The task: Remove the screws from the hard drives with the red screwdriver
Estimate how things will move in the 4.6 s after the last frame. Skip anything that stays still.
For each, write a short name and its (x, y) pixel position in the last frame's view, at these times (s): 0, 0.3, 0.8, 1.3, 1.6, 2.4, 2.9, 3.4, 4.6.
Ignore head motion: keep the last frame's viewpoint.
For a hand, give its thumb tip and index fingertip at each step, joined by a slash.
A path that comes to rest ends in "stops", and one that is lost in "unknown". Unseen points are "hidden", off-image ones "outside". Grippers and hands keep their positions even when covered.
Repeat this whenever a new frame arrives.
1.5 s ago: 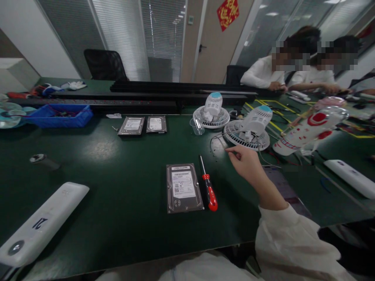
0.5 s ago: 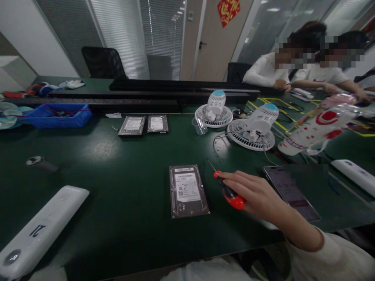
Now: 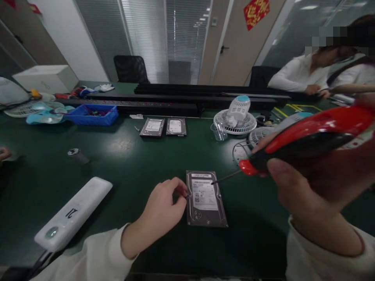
red and black screwdriver: (281, 151) (219, 162) (213, 164) (212, 165) (210, 162) (208, 151) (213, 150) (212, 153) (209, 153)
left hand: (179, 195)/(186, 194) (189, 205)/(187, 194) (201, 239)/(192, 196) (199, 232)/(192, 196) (199, 227)/(191, 195) (205, 215)/(197, 187) (206, 209)/(199, 183) (206, 207)/(199, 184) (204, 206)/(199, 184)
right hand: (260, 161)/outside (211, 170)/(243, 129) (206, 171)/(227, 136) (206, 173)/(227, 136) (211, 162)/(221, 133) (207, 141)/(198, 127) (214, 139)/(204, 124) (212, 139)/(203, 121) (211, 142)/(205, 124)

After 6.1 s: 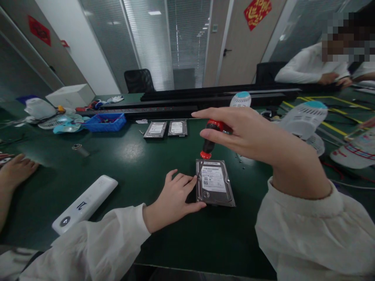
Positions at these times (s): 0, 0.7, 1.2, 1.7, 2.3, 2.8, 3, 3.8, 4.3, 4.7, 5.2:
right hand: (201, 132)/(191, 114) (200, 131)/(191, 116) (200, 132)/(195, 107) (204, 138)/(196, 120) (199, 131)/(205, 129) (208, 130)/(195, 122) (202, 130)/(198, 121) (203, 136)/(195, 116) (202, 136)/(192, 123) (208, 135)/(200, 129) (202, 130)/(187, 117)

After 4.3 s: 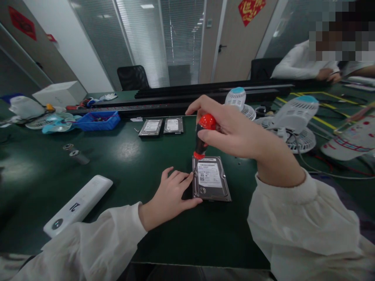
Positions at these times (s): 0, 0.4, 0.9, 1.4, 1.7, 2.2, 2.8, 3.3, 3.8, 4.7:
right hand: (196, 132)/(186, 119) (202, 130)/(194, 125) (196, 125)/(181, 113) (196, 122)/(185, 113) (195, 122)/(187, 113) (198, 131)/(181, 106) (195, 129)/(186, 109) (201, 122)/(182, 114) (197, 123)/(192, 126) (197, 129)/(196, 126)

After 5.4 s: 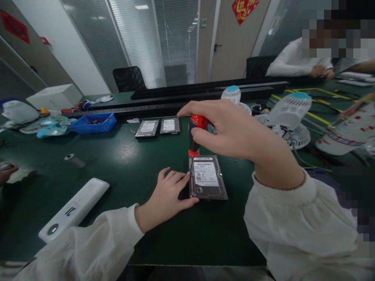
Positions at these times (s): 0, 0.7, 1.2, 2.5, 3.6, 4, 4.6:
right hand: (191, 129)/(179, 117) (190, 126)/(175, 113) (185, 124)/(179, 118) (190, 130)/(175, 112) (186, 129)/(178, 112) (186, 125)/(184, 120) (191, 130)/(180, 121)

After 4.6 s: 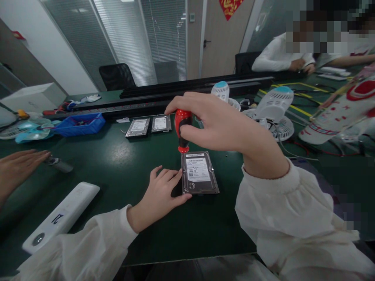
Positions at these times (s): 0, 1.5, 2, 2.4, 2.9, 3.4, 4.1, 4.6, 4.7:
red and black screwdriver: (183, 140) (185, 141) (187, 141) (187, 139) (188, 139) (187, 139) (192, 138) (204, 121) (221, 102)
right hand: (178, 126)/(167, 117) (181, 132)/(167, 117) (177, 126)/(176, 120) (174, 123)/(176, 115) (179, 126)/(176, 116) (184, 129)/(170, 114) (183, 125)/(188, 121) (197, 102)/(203, 104) (217, 85)/(220, 83)

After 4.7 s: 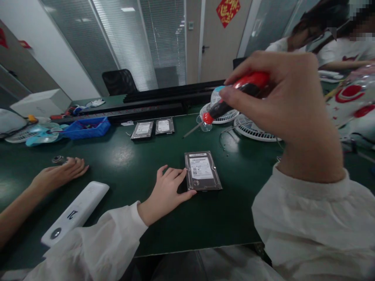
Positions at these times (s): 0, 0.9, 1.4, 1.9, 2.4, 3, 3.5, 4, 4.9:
red and black screwdriver: (222, 106) (236, 185) (236, 186) (237, 186) (237, 186) (242, 184) (233, 169) (219, 143) (198, 149)
small hard drive screw: (187, 169) (188, 168) (188, 169) (210, 150) hidden hidden hidden hidden hidden
left hand: (193, 190)/(189, 171) (187, 168)/(186, 168) (188, 168)/(185, 172) (209, 150)/(206, 154) (220, 141)/(220, 146) (185, 153)/(196, 153) (178, 161)/(187, 163) (186, 192)/(187, 186) (190, 191)/(187, 190)
right hand: (219, 93)/(221, 90) (233, 198)/(233, 191) (235, 198)/(232, 191) (235, 199)/(232, 191) (236, 199)/(233, 190) (242, 191)/(250, 186) unknown

